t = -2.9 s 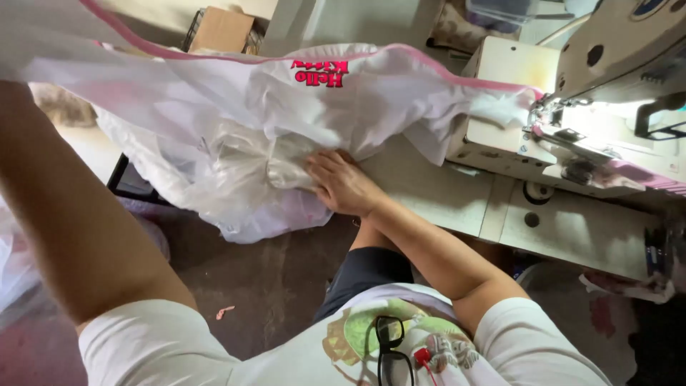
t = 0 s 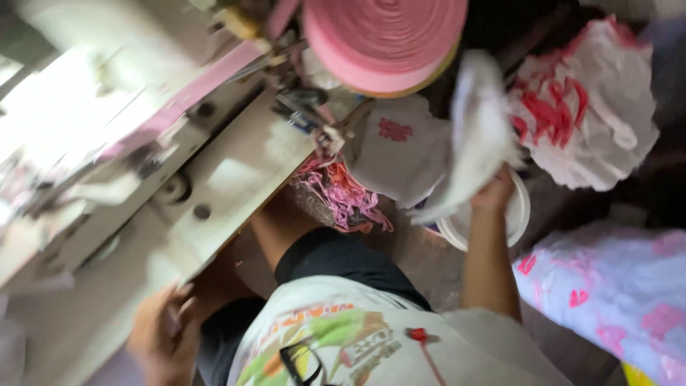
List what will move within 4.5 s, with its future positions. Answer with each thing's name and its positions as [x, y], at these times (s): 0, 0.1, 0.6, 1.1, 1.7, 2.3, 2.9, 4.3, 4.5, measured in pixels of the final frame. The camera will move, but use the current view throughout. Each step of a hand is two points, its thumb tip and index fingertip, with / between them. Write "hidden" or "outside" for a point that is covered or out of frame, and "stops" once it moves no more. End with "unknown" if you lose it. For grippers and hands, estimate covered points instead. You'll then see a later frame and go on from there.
stack of white printed fabric panels: [475, 134] [465, 167] [299, 325] outside outside outside stops
white Hello Kitty fabric panel: hidden hidden hidden hidden [53, 368] [88, 376] [83, 290] [39, 224] [32, 201]
left hand: [194, 305]/[181, 282] [225, 321]/[214, 280] outside/[161, 368] outside [53, 364]/[35, 352] outside [100, 192]/[65, 160] outside [58, 198]/[46, 171]
right hand: [496, 163]/[489, 148] [499, 179]/[497, 156] [231, 213]/[226, 184] [47, 312]/[20, 307] [46, 349]/[11, 352] [138, 239]/[153, 234] [132, 206]/[131, 206] [108, 187]/[112, 183] [121, 178]/[126, 176]

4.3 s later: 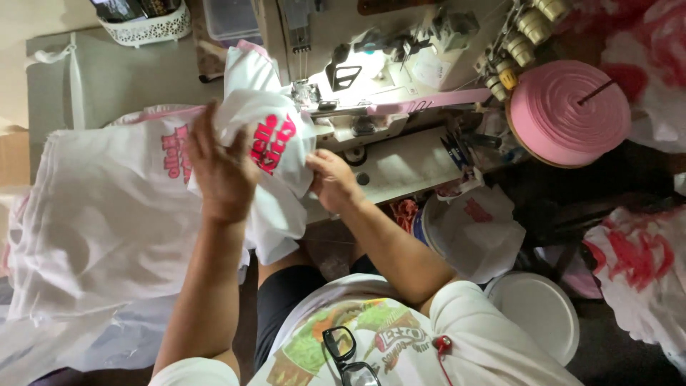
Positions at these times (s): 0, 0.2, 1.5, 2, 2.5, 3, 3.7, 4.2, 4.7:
white Hello Kitty fabric panel: [263, 161] [259, 146] [258, 140] [266, 143] [244, 106] [221, 93] [215, 85] stops
white Hello Kitty fabric panel: hidden hidden hidden hidden hidden hidden hidden [130, 214] [114, 215]
left hand: [252, 142]/[252, 128] [292, 149]/[297, 131] [291, 124]/[281, 102] [259, 183]/[263, 183] [292, 142]/[296, 129] [285, 113]/[275, 93] [204, 217]/[209, 194] [224, 264]/[223, 249] [217, 260]/[217, 253]
right hand: [304, 156]/[303, 155] [303, 156]/[304, 156] [300, 173]/[297, 175] [318, 149]/[317, 155] [304, 150]/[308, 152] [304, 167]/[302, 175] [465, 217]/[470, 218] [506, 285]/[517, 263] [285, 230]/[261, 199]

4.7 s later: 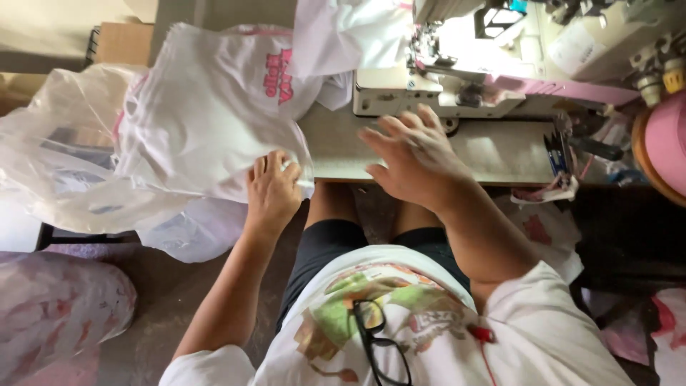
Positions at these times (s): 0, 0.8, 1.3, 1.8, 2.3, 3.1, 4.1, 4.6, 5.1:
white Hello Kitty fabric panel: [220, 113] [222, 102] [320, 166] [339, 153] [360, 135] [386, 109] [363, 82] [361, 64] [371, 68]
left hand: [291, 185]/[293, 179] [261, 177]/[248, 142] [301, 74]/[308, 55] [410, 102]/[419, 75] [415, 95]/[423, 81] [359, 185]/[376, 170] [400, 53]/[393, 22] [410, 94]/[422, 72] [400, 69]/[396, 54]
right hand: [374, 173]/[364, 135] [264, 148]/[275, 151] [421, 85]/[420, 99] [392, 131]/[390, 133] [395, 120]/[392, 115] [424, 133]/[423, 131] [407, 102]/[401, 115] [392, 115]/[393, 118] [401, 116]/[397, 122]

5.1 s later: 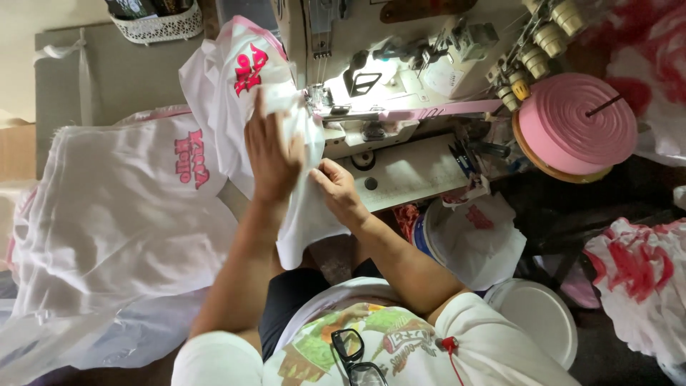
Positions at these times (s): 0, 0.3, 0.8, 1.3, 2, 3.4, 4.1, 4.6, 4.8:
white Hello Kitty fabric panel: [273, 134] [278, 134] [260, 100] [247, 68] [238, 84] stops
white Hello Kitty fabric panel: hidden hidden hidden hidden [137, 213] [278, 223] [292, 178] [278, 176] [278, 159]
left hand: [298, 130]/[290, 119] [286, 198]/[286, 209] [303, 141]/[307, 125] [289, 98]/[281, 76] [223, 250]/[217, 250] [325, 152]/[319, 125] [308, 178]/[311, 168] [268, 168]/[272, 164] [309, 148]/[313, 133]
right hand: [316, 168]/[314, 174] [331, 152]/[329, 161] [316, 148]/[319, 153] [326, 158]/[328, 167] [232, 216]/[212, 205] [315, 180]/[310, 180] [324, 158]/[323, 164] [323, 150]/[323, 152] [311, 147]/[315, 149]

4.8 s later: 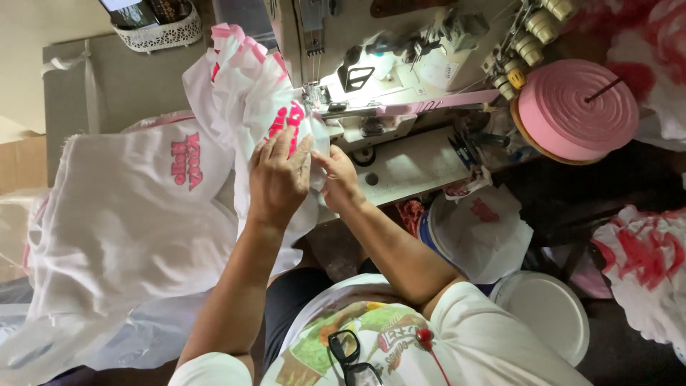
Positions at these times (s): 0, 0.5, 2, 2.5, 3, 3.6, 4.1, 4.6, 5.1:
white Hello Kitty fabric panel: [279, 161] [271, 146] [276, 135] [269, 126] [248, 106] [250, 96] [246, 83] stops
white Hello Kitty fabric panel: hidden hidden hidden hidden hidden hidden [136, 218] [187, 266] [276, 224]
left hand: [308, 149]/[311, 135] [300, 111]/[287, 91] [288, 108]/[296, 89] [254, 165]/[259, 159] [302, 142]/[297, 119] [255, 122]/[242, 105] [216, 250]/[211, 248] [134, 304]/[149, 288] [307, 156]/[312, 132]
right hand: [310, 148]/[314, 150] [310, 154]/[312, 164] [326, 150]/[323, 157] [310, 162]/[310, 161] [310, 152]/[310, 155] [327, 164]/[325, 169] [224, 217]/[206, 206] [281, 273]/[275, 284] [319, 158]/[318, 171]

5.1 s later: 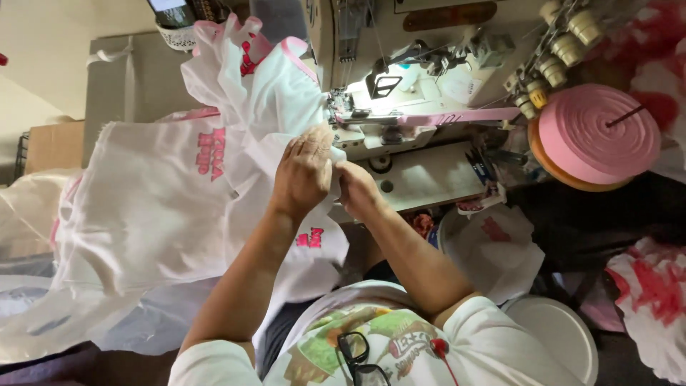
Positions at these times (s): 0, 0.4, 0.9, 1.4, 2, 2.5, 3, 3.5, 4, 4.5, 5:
white Hello Kitty fabric panel: [289, 220] [294, 209] [296, 203] [285, 207] [280, 206] [285, 201] [298, 192] [292, 167] [294, 158] [289, 143] [293, 141]
left hand: [326, 157]/[333, 134] [297, 149]/[298, 143] [300, 110]/[299, 99] [334, 146]/[337, 123] [343, 148]/[340, 125] [343, 143]/[336, 124] [330, 174]/[331, 164] [297, 135]/[299, 128] [328, 133]/[318, 108] [321, 115]/[318, 105] [327, 129]/[318, 109]
right hand: [335, 160]/[334, 173] [338, 143]/[333, 151] [337, 149]/[332, 154] [330, 156]/[325, 157] [328, 182]/[326, 181] [331, 169]/[331, 172] [339, 176]/[337, 180] [333, 149]/[337, 152] [337, 150]/[336, 157] [325, 168]/[323, 171] [329, 181]/[325, 182]

